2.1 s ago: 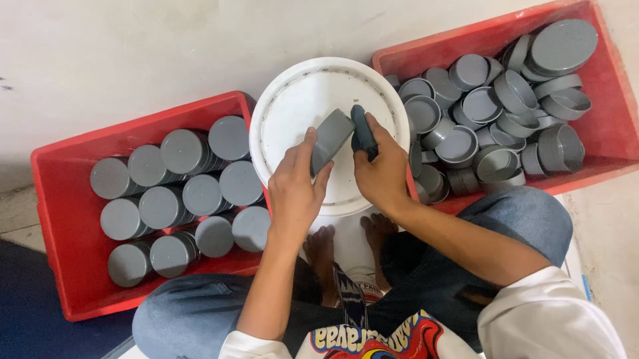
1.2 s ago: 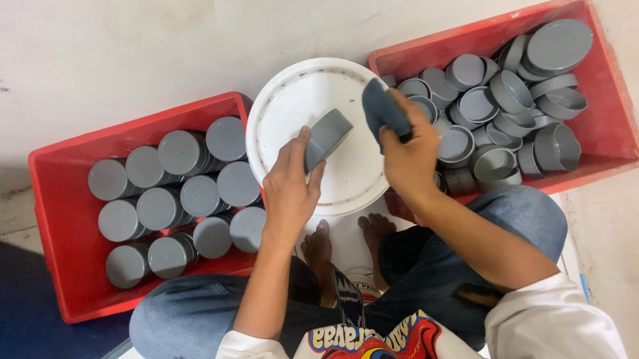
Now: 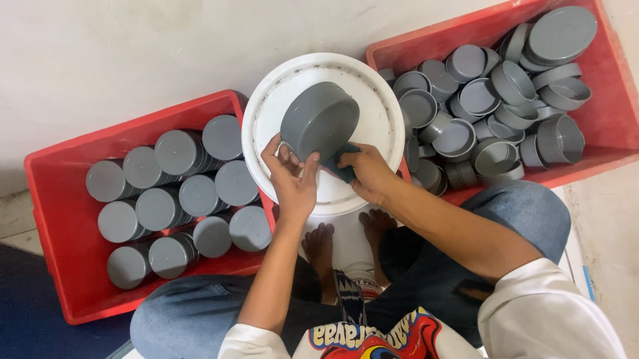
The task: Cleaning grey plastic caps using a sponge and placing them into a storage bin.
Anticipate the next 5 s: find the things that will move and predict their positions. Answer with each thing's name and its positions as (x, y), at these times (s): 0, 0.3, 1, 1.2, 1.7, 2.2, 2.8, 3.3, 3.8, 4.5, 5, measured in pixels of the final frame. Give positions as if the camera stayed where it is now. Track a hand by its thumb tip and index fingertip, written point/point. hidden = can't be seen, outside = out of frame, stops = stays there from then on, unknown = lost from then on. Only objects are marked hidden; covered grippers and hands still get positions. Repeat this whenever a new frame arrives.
grey plastic cap: (319, 122) (308, 118) (318, 140) stops
dark blue-green sponge pad: (342, 163) (331, 173) (368, 117) (367, 114) (340, 108) (339, 132) (338, 125) (334, 130) (334, 127) (312, 142) (324, 153)
left hand: (313, 157)/(281, 139) (299, 148)/(272, 133) (299, 153)/(281, 144) (313, 172)/(272, 123) (326, 171)/(274, 117) (329, 172)/(275, 118) (327, 173)/(284, 125) (327, 176)/(287, 126) stops
right hand: (333, 164)/(326, 152) (329, 180)/(319, 164) (367, 118)/(366, 95) (369, 122)/(367, 92) (362, 124)/(341, 108) (355, 152)/(336, 138) (356, 149)/(335, 131) (334, 161)/(328, 133) (340, 154)/(331, 131) (317, 169)/(301, 151) (341, 153)/(333, 127)

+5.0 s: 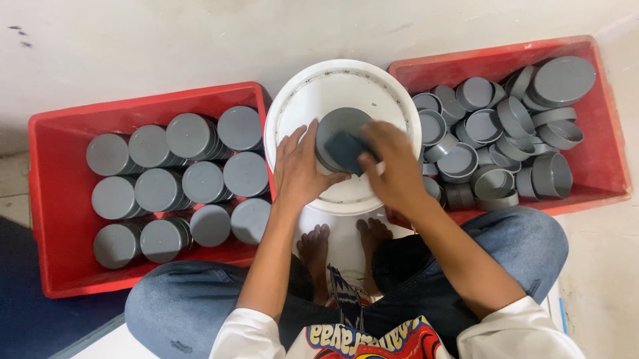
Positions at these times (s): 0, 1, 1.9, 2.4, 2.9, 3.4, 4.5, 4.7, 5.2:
dark blue-green sponge pad: (348, 152) (358, 154) (352, 153) (348, 151) (352, 158) (351, 136) stops
left hand: (349, 176)/(316, 124) (345, 163)/(351, 139) (341, 161)/(350, 156) (340, 153)/(335, 137) (336, 156)/(347, 149) (315, 149)/(332, 134) (337, 168)/(335, 163) (343, 164)/(338, 163) (348, 172)/(346, 163)
right hand: (366, 154)/(361, 129) (373, 147)/(380, 139) (370, 147)/(355, 141) (356, 149)/(356, 138) (356, 139)/(355, 133) (378, 138)/(382, 127) (346, 166)/(344, 160) (350, 165)/(350, 162) (363, 162)/(359, 160)

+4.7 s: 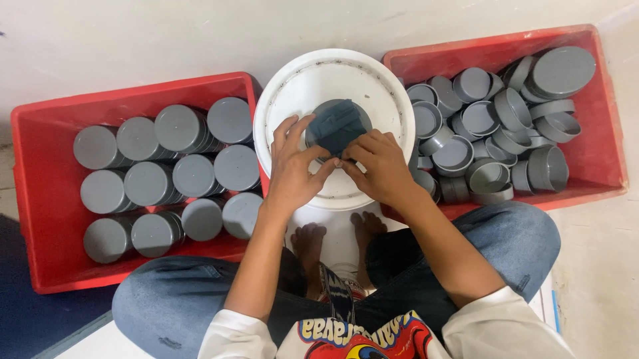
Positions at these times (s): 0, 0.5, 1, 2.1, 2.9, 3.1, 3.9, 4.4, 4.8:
dark blue-green sponge pad: (337, 127) (341, 130) (339, 136) (338, 137) (342, 142) (342, 146) (351, 158) (378, 128) (358, 126)
left hand: (335, 160)/(329, 159) (340, 168)/(338, 158) (336, 156)/(333, 141) (329, 145)/(329, 137) (337, 153)/(334, 141) (335, 157)/(336, 133) (339, 147)/(323, 123) (347, 160)/(304, 107) (347, 172)/(303, 102)
right hand: (343, 160)/(343, 158) (356, 158)/(352, 155) (359, 149)/(357, 141) (350, 139)/(350, 134) (347, 154)/(346, 136) (355, 146)/(345, 130) (345, 156)/(342, 140) (373, 136)/(377, 120) (367, 145)/(356, 127)

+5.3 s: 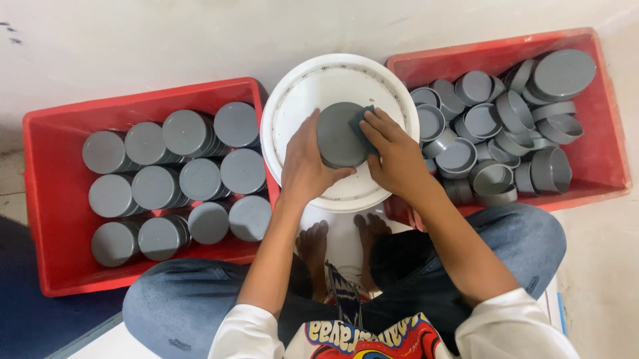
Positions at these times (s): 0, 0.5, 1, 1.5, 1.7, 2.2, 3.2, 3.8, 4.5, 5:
dark blue-green sponge pad: (362, 126) (369, 126) (367, 128) (369, 135) (368, 134) (368, 134) (370, 152) (357, 152) (364, 155) (375, 156)
left hand: (356, 170)/(315, 108) (361, 171)/(362, 142) (360, 171)/(358, 132) (357, 173)/(343, 118) (358, 172)/(327, 110) (358, 171)/(318, 112) (358, 171)/(319, 112) (350, 148)/(352, 149) (361, 167)/(357, 144) (355, 152)/(343, 133)
right hand: (374, 149)/(362, 124) (373, 131)/(371, 121) (371, 159)/(362, 132) (378, 150)/(362, 135) (373, 150)/(360, 132) (375, 150)/(362, 138) (374, 165)/(369, 150) (369, 164)/(352, 161) (366, 163)/(363, 150) (367, 151)/(376, 148)

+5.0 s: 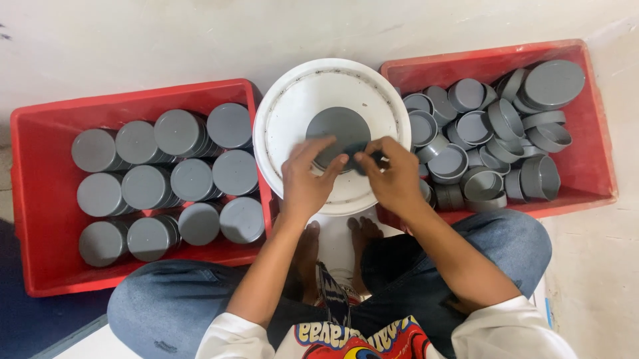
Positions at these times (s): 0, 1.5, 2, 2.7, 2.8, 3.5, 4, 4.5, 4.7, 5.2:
dark blue-green sponge pad: (366, 161) (362, 133) (366, 134) (362, 132) (360, 118) (324, 144) (364, 154) (382, 138) (380, 161) (397, 135)
left hand: (346, 156)/(335, 137) (341, 176)/(309, 118) (344, 174)/(309, 118) (343, 174)/(307, 118) (344, 174)/(307, 117) (334, 176)/(306, 113) (345, 175)/(315, 114) (344, 173)/(311, 116) (344, 173)/(311, 117) (337, 175)/(322, 122)
right hand: (359, 155)/(367, 153) (365, 146)/(361, 138) (368, 155)/(365, 151) (368, 148)/(355, 137) (368, 140)/(354, 128) (335, 160)/(319, 155) (375, 167)/(359, 159) (386, 147)/(379, 128) (381, 169)/(379, 151) (402, 144)/(397, 132)

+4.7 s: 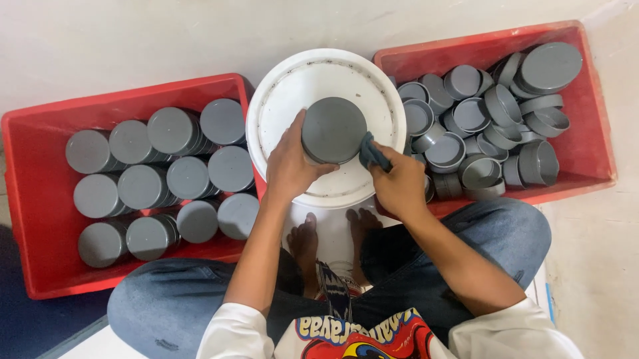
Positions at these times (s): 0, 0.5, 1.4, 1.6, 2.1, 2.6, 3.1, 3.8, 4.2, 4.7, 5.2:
grey plastic cap: (333, 131) (331, 130) (326, 136) (325, 138) (320, 135) (321, 140) (276, 129) (150, 172) (168, 178) stops
dark blue-green sponge pad: (373, 154) (390, 127) (376, 122) stops
left hand: (336, 167)/(301, 111) (330, 169)/(313, 116) (311, 151)/(301, 117) (329, 164)/(300, 113) (311, 175)/(286, 114) (315, 182)/(288, 106) (270, 173)/(242, 90) (156, 208)/(110, 160) (176, 207)/(133, 168) (184, 204)/(142, 167) (181, 206)/(141, 168)
right hand: (374, 162)/(372, 144) (394, 136)/(388, 123) (345, 170)/(349, 143) (349, 165)/(353, 147) (349, 169)/(348, 140) (348, 167)/(350, 134) (299, 159)/(300, 130) (184, 191)/(169, 170) (199, 191)/(184, 174) (203, 189)/(189, 171) (202, 190)/(183, 169)

